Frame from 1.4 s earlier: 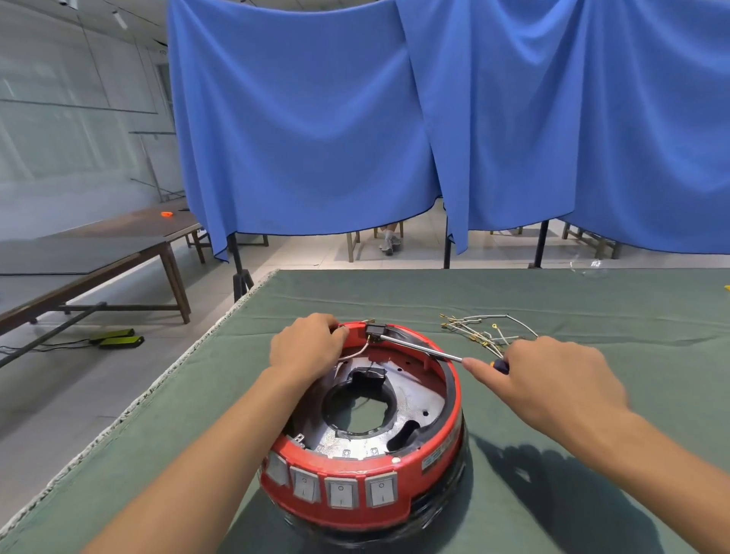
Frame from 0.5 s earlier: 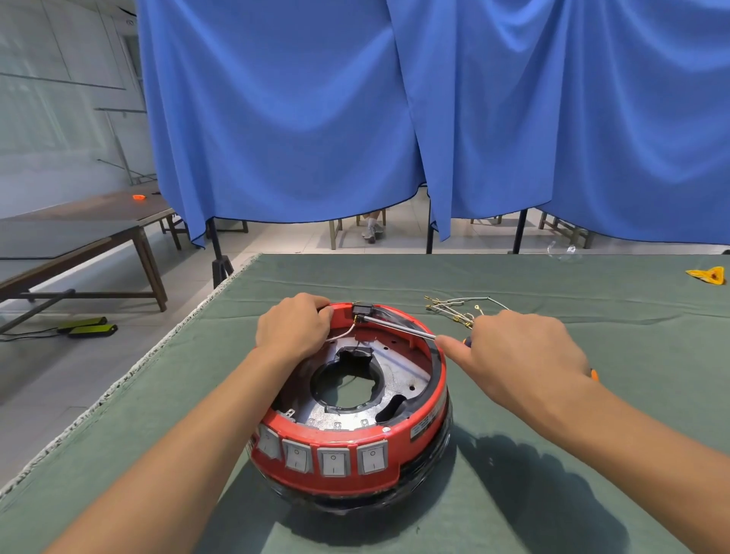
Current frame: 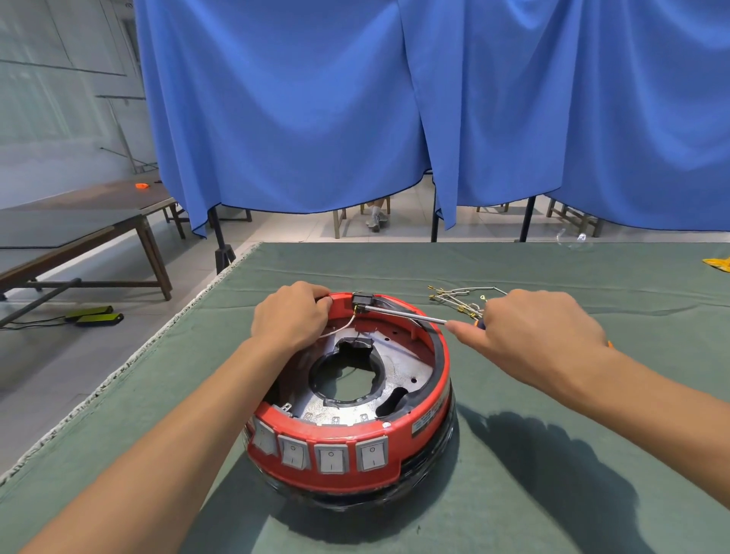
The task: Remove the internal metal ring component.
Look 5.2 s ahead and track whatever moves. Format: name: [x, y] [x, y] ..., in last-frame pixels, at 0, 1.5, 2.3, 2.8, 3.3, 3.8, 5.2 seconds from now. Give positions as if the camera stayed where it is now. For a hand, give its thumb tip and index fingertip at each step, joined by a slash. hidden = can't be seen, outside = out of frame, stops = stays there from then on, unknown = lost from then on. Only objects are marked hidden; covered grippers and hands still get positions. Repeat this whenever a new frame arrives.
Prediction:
navy and orange screwdriver: [465, 324] [469, 296] [466, 301] [470, 287] [478, 305] [475, 345] [439, 343]
right hand: [444, 316]/[511, 340] [451, 293]/[518, 297] [446, 297]/[509, 304] [450, 289]/[513, 287] [458, 307]/[528, 307] [454, 331]/[511, 363] [437, 329]/[479, 363]

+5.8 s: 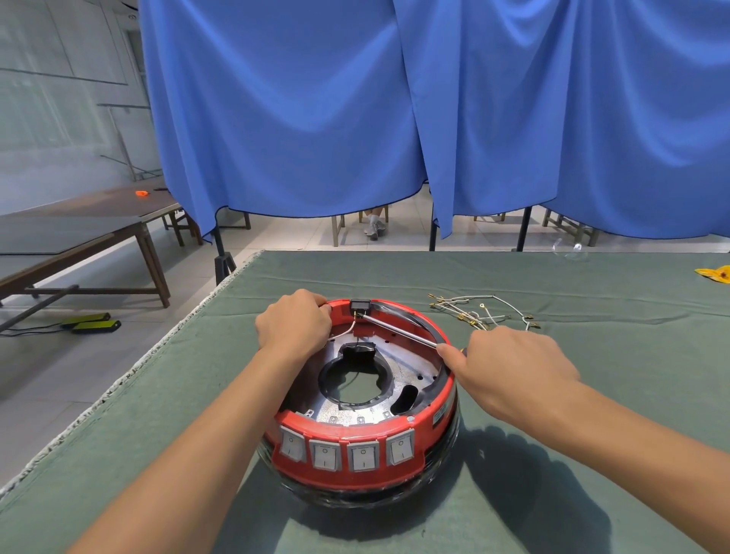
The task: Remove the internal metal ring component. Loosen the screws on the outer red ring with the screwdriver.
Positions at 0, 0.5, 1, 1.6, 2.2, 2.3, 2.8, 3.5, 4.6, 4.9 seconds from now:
navy and orange screwdriver: [440, 347] [463, 348] [464, 340] [447, 334] [439, 297] [435, 298] [436, 301] [456, 346] [496, 369] [496, 369]
short white wire: [346, 331] [346, 331] hidden hidden [368, 248] [343, 293] [350, 291] hidden hidden hidden
left hand: [324, 298]/[329, 303] [328, 298]/[332, 297] [332, 319]/[329, 321] [325, 356]/[324, 343] [347, 262]/[353, 265] [346, 263]/[353, 270] [343, 284]/[346, 295] [350, 316]/[351, 295] [341, 305]/[345, 303] [343, 317]/[348, 301]
right hand: [444, 331]/[485, 363] [440, 336]/[502, 365] [439, 329]/[499, 370] [422, 321]/[464, 364] [417, 317]/[438, 325] [412, 317]/[434, 326] [407, 321]/[425, 339] [442, 343]/[468, 355] [350, 312]/[360, 303] [352, 307]/[357, 300]

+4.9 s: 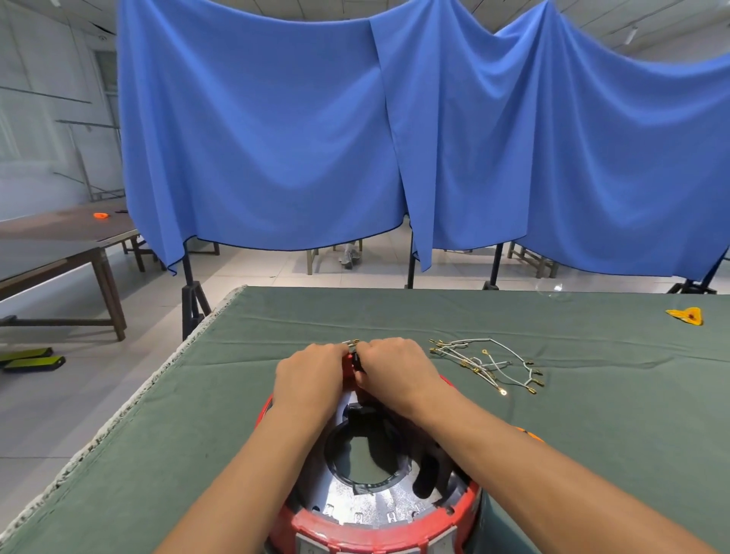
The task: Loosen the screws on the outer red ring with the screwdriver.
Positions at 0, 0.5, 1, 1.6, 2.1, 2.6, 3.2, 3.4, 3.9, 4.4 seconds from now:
round red appliance base: [370, 463] [373, 470] [378, 471] [382, 471] [379, 474] [370, 468] [363, 473] [365, 468] [368, 471] [373, 462]
small black power socket: [356, 359] [359, 362] [355, 360] [357, 360] [365, 360] [391, 360] [371, 339] [364, 331] [385, 338] [447, 345]
left hand: [347, 368]/[351, 351] [344, 367]/[348, 355] [347, 371]/[345, 353] [347, 365]/[346, 348] [348, 361]/[347, 346] [376, 355]/[369, 348] [345, 333]/[340, 325] [369, 332]/[360, 320] [383, 359]/[388, 330] [375, 353]/[373, 349]
right hand: [357, 357]/[360, 348] [365, 360]/[367, 351] [364, 352]/[359, 347] [358, 355]/[370, 348] [367, 374]/[370, 344] [400, 346]/[408, 362] [401, 339]/[406, 348] [399, 338]/[410, 355] [395, 334]/[394, 338] [460, 348]/[451, 364]

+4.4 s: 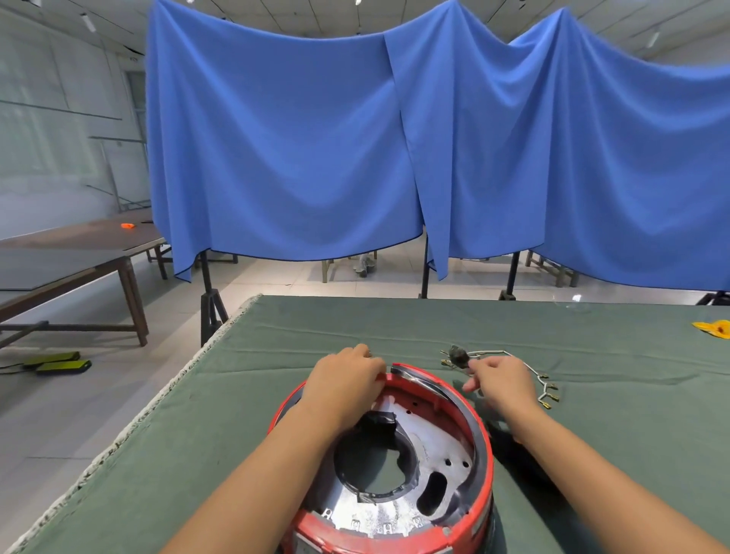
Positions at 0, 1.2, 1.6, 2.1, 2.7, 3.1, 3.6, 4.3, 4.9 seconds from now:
round red appliance base: [382, 474] [373, 465] [371, 437] [362, 419] [360, 419] [361, 415] stops
navy and orange screwdriver: hidden [556, 406] [544, 381] [544, 348] [502, 352] [517, 351] [481, 313] [468, 296] [498, 317]
left hand: [385, 364]/[383, 360] [474, 452]/[445, 464] [448, 384]/[420, 417] [391, 391]/[378, 420] [387, 433]/[391, 427] [411, 445]/[400, 432] [413, 445]/[397, 435] [368, 415]/[378, 424] [369, 408]/[378, 429]
right hand: [472, 360]/[462, 376] [551, 397]/[526, 400] [522, 398]/[525, 386] [535, 308]/[551, 337] [488, 306]/[512, 335] [504, 305]/[540, 345] [463, 268]/[498, 299] [463, 253]/[486, 284] [490, 277]/[491, 305]

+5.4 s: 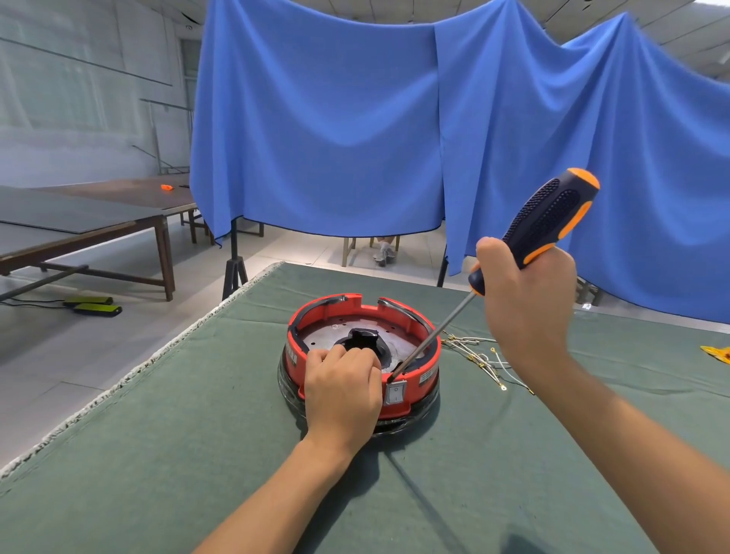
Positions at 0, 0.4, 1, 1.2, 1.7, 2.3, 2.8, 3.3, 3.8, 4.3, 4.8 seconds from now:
navy and orange screwdriver: [484, 282] [447, 258] [408, 243] [448, 255] [557, 343] [542, 399] [509, 372] [527, 383] [546, 411] [534, 402] [509, 367]
right hand: [483, 248]/[480, 275] [449, 217]/[465, 246] [395, 205]/[423, 227] [446, 217]/[460, 248] [576, 314]/[557, 329] [573, 381]/[548, 391] [529, 350]/[515, 361] [548, 361]/[529, 371] [583, 392]/[552, 399] [565, 383]/[540, 392] [533, 341]/[518, 356]

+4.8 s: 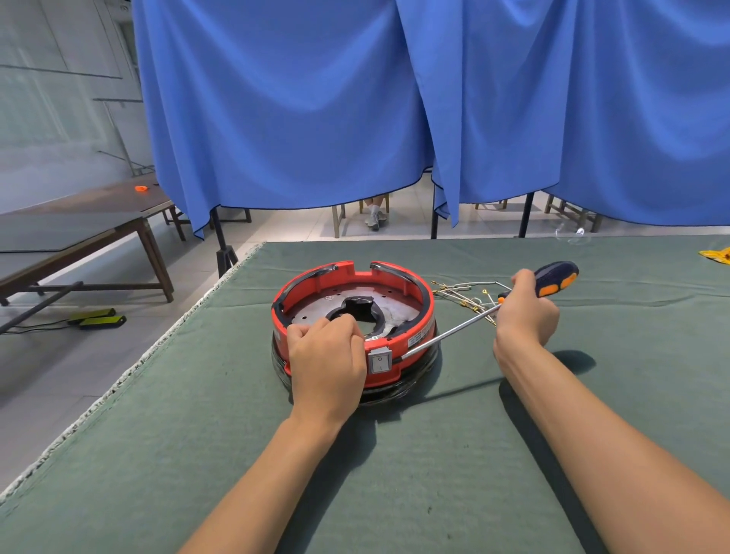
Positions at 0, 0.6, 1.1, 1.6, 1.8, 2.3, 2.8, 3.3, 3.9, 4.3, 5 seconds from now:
navy and orange screwdriver: [500, 305] [531, 340] [515, 329] [486, 290] [490, 279] [531, 342] [511, 329] [475, 307] [520, 232] [435, 232] [378, 247]
left hand: [345, 329]/[354, 349] [343, 319]/[349, 343] [340, 322]/[348, 344] [339, 324]/[349, 344] [339, 324]/[350, 343] [341, 321]/[349, 343] [340, 323]/[348, 343] [339, 323]/[350, 343] [335, 330]/[348, 329] [338, 338]/[344, 349] [338, 332]/[345, 348]
right hand: [520, 275]/[506, 292] [566, 316]/[536, 330] [544, 306]/[520, 320] [504, 257]/[487, 277] [509, 242]/[492, 264] [568, 316]/[536, 331] [542, 308]/[517, 321] [490, 281]/[482, 296] [541, 179]/[520, 215] [439, 167]/[435, 220] [361, 192]/[377, 233]

